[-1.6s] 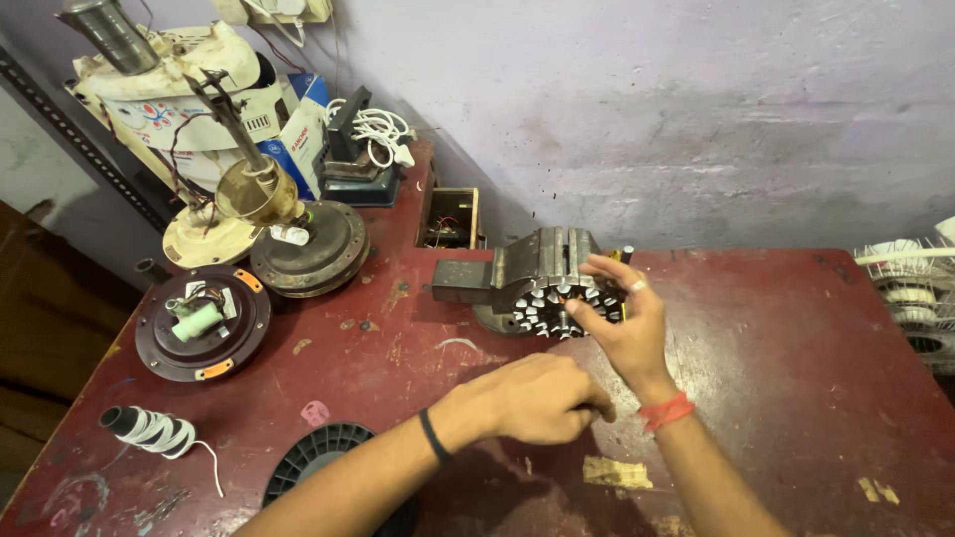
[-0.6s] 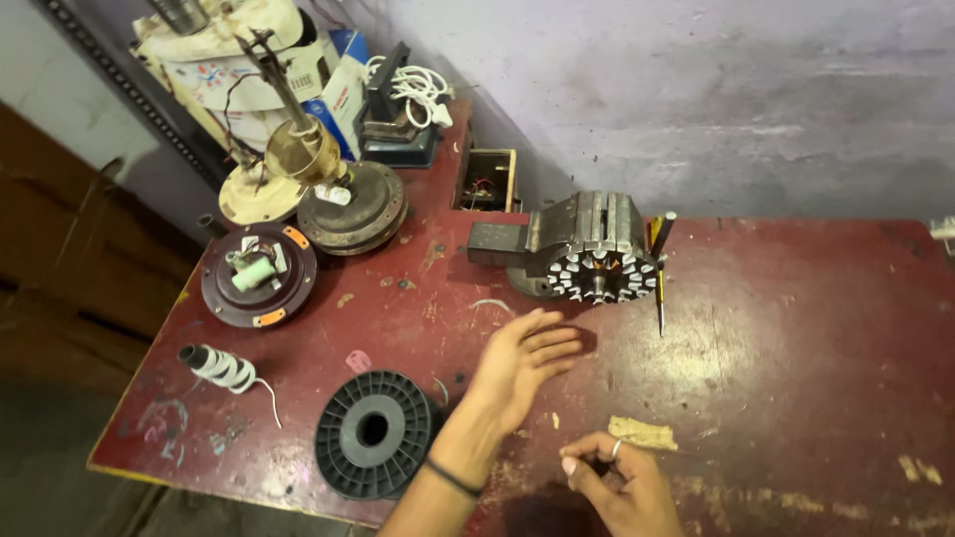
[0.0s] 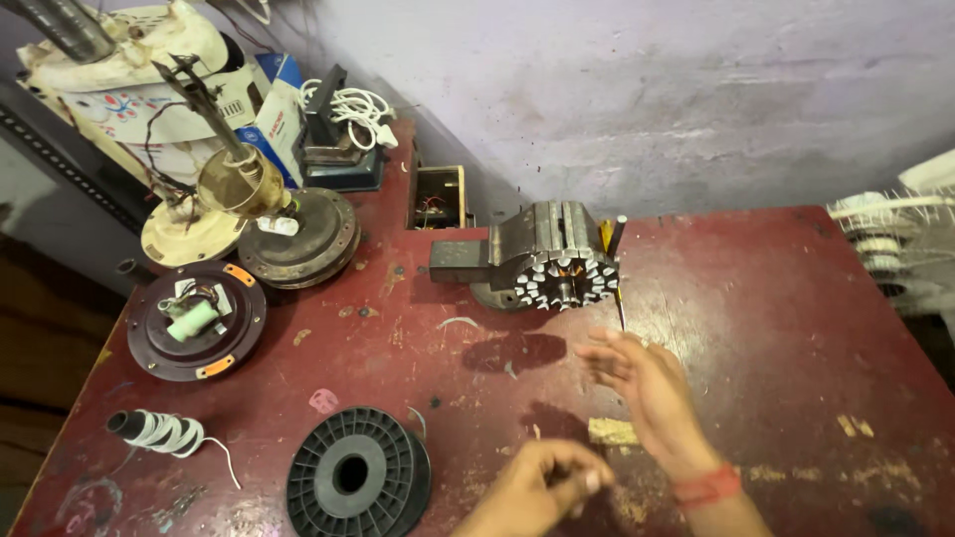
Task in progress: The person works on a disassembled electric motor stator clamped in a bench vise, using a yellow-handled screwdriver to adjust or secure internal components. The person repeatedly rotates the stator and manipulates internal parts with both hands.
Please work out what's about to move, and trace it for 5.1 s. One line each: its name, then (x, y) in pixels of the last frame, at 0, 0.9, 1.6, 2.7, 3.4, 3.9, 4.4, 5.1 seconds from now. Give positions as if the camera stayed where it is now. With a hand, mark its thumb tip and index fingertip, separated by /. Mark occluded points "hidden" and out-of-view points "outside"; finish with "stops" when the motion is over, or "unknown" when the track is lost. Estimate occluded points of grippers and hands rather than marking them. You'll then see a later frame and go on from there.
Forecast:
left hand: (594, 483)/(600, 484) (595, 406)/(602, 395) (571, 335)/(586, 328) (618, 453)/(625, 450) (569, 349)/(574, 307) (579, 297)/(575, 281) (570, 287)/(558, 274) (561, 284)/(546, 279)
right hand: (616, 337)/(594, 335) (617, 346)/(597, 335) (563, 514)/(547, 500) (611, 340)/(593, 339) (565, 500)/(561, 495) (591, 476)/(581, 479) (547, 337)/(548, 345) (563, 311)/(555, 315)

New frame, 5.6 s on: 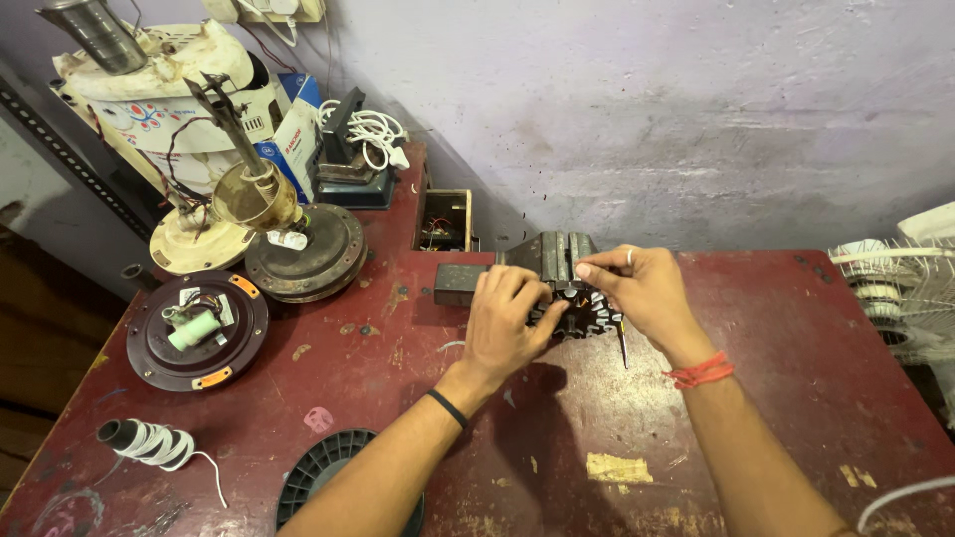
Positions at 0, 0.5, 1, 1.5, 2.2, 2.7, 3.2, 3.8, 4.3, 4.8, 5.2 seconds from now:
left hand: (567, 305)/(544, 298) (579, 339)/(565, 345) (582, 357)/(567, 363) (582, 380)/(557, 387) (579, 388)/(557, 396) (583, 397)/(572, 404) (597, 419)/(587, 436) (593, 475)/(585, 492) (565, 341)/(582, 334) (568, 477)/(580, 486) (566, 360)/(571, 344)
right hand: (580, 271)/(581, 268) (567, 269)/(570, 266) (572, 272)/(572, 264) (570, 279)/(567, 279) (559, 319)/(570, 259) (566, 316)/(571, 295) (569, 319)/(576, 289) (581, 336)/(577, 324) (563, 464)/(555, 453) (586, 339)/(576, 334) (582, 412)/(582, 408)

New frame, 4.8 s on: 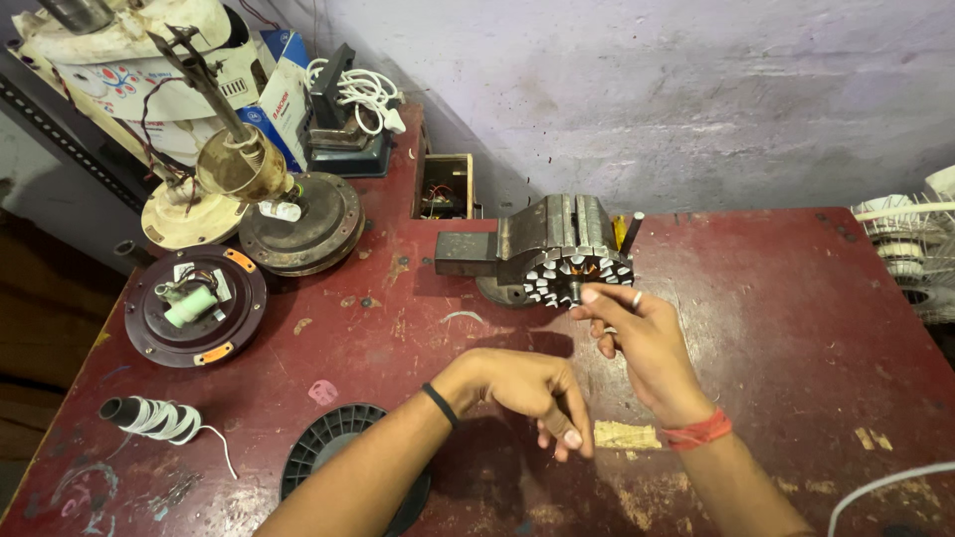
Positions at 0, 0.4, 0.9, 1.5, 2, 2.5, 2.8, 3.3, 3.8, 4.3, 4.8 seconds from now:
left hand: (576, 442)/(588, 451) (573, 324)/(579, 308) (577, 289)/(574, 278) (569, 276)/(559, 280) (570, 276)/(568, 280) (577, 314)/(588, 305) (575, 333)/(592, 328) (575, 345)/(595, 346) (580, 369)/(601, 370) (581, 374)/(604, 379) (582, 422)/(602, 433)
right hand: (594, 302)/(584, 297) (590, 377)/(590, 372) (616, 303)/(612, 290) (596, 232)/(588, 230) (586, 259)/(582, 245) (590, 272)/(584, 242) (588, 278)/(583, 247) (584, 275)/(581, 251) (586, 277)/(587, 254) (591, 278)/(587, 251) (629, 289)/(626, 280)

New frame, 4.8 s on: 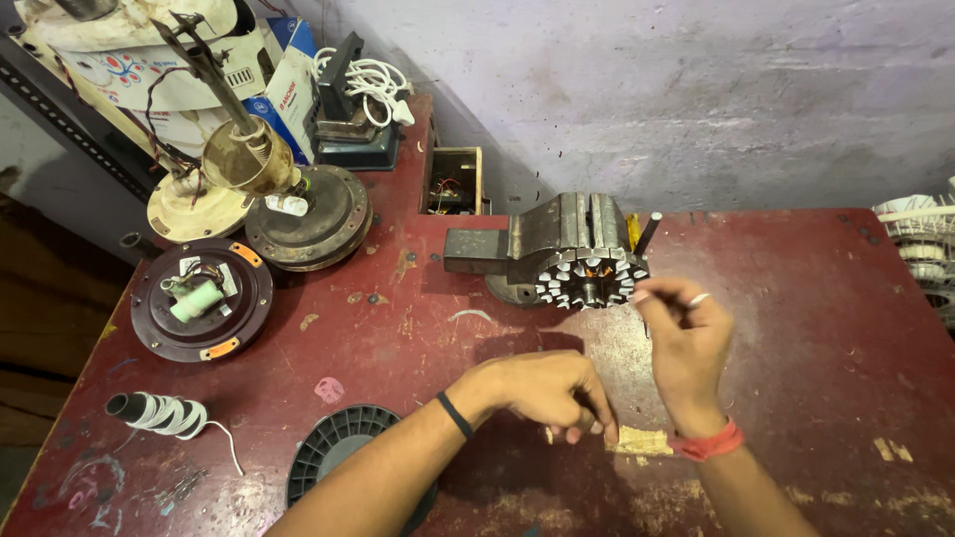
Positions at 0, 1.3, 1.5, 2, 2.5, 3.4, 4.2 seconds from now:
black spool of copper wire: (340, 446) (340, 446) (340, 446) (340, 446) (395, 440) (394, 467) (399, 461)
left hand: (590, 428)/(610, 440) (593, 310)/(601, 288) (562, 302)/(585, 276) (529, 376)/(529, 282) (416, 478)/(345, 373) (441, 485)/(343, 384) (607, 301)/(618, 281)
right hand: (641, 293)/(639, 284) (618, 343)/(609, 345) (617, 377)/(615, 375) (601, 451)/(590, 434) (610, 437)/(597, 450) (627, 480)/(607, 484) (584, 496)/(566, 488)

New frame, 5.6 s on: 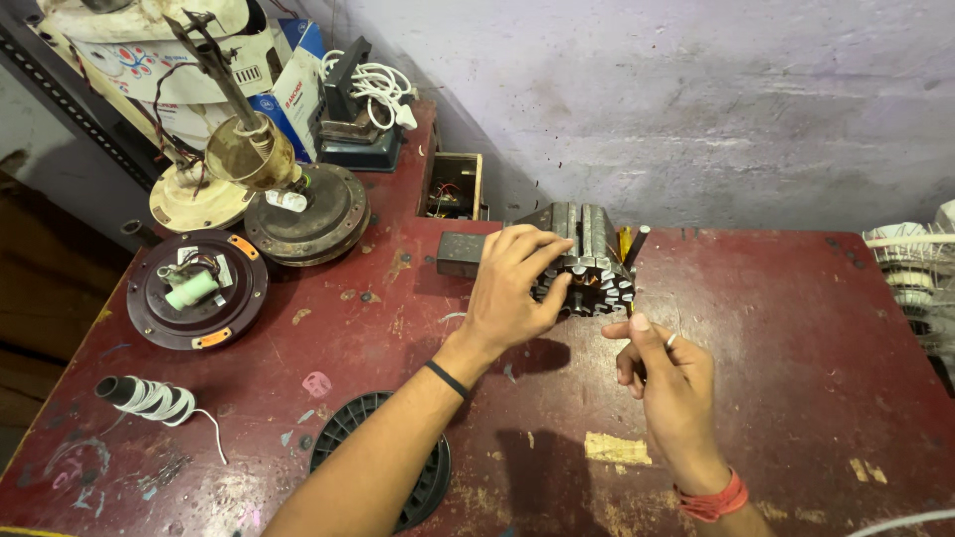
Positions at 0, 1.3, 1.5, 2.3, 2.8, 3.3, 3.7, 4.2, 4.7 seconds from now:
left hand: (564, 278)/(568, 243) (561, 281)/(568, 250) (566, 288)/(569, 253) (564, 287)/(574, 251) (553, 289)/(570, 245) (554, 293)/(570, 254) (562, 287)/(565, 255) (577, 295)/(575, 254) (569, 279)/(566, 251)
right hand: (639, 322)/(608, 337) (631, 347)/(598, 358) (625, 355)/(594, 365) (591, 374)/(574, 375) (613, 288)/(601, 296) (624, 299)/(609, 308) (623, 297)/(608, 304) (606, 329)/(594, 339) (597, 360)/(582, 376)

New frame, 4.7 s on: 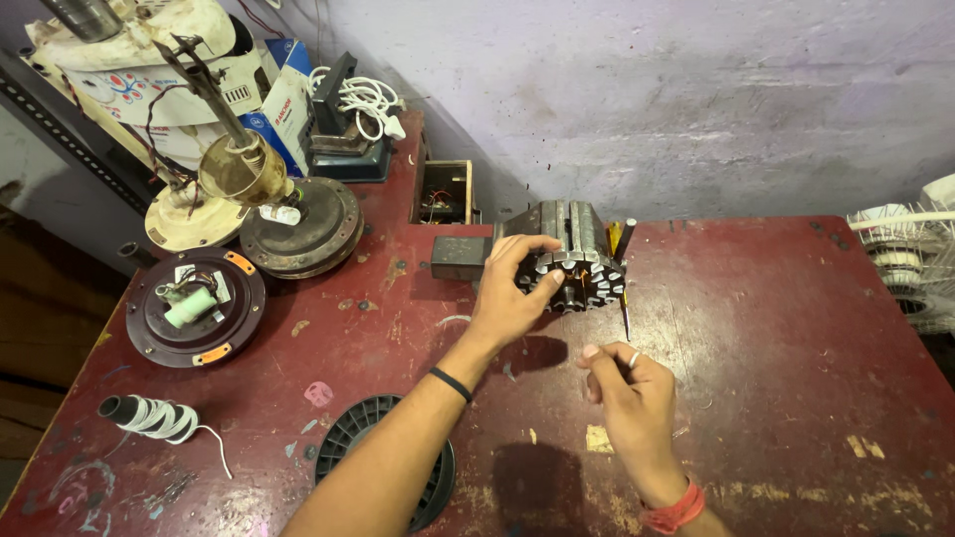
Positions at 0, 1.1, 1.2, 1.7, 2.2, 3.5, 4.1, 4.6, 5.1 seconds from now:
left hand: (559, 274)/(555, 247) (559, 278)/(556, 249) (558, 278)/(554, 252) (557, 277)/(553, 253) (560, 281)/(553, 257) (570, 303)/(565, 288) (565, 281)/(562, 257) (562, 279)/(564, 245) (554, 281)/(567, 253)
right hand: (591, 351)/(579, 368) (597, 339)/(587, 343) (598, 324)/(590, 315) (577, 293)/(580, 294) (583, 284)/(586, 280) (594, 380)/(581, 376) (600, 274)/(603, 264) (606, 277)/(610, 267) (602, 303)/(605, 289)

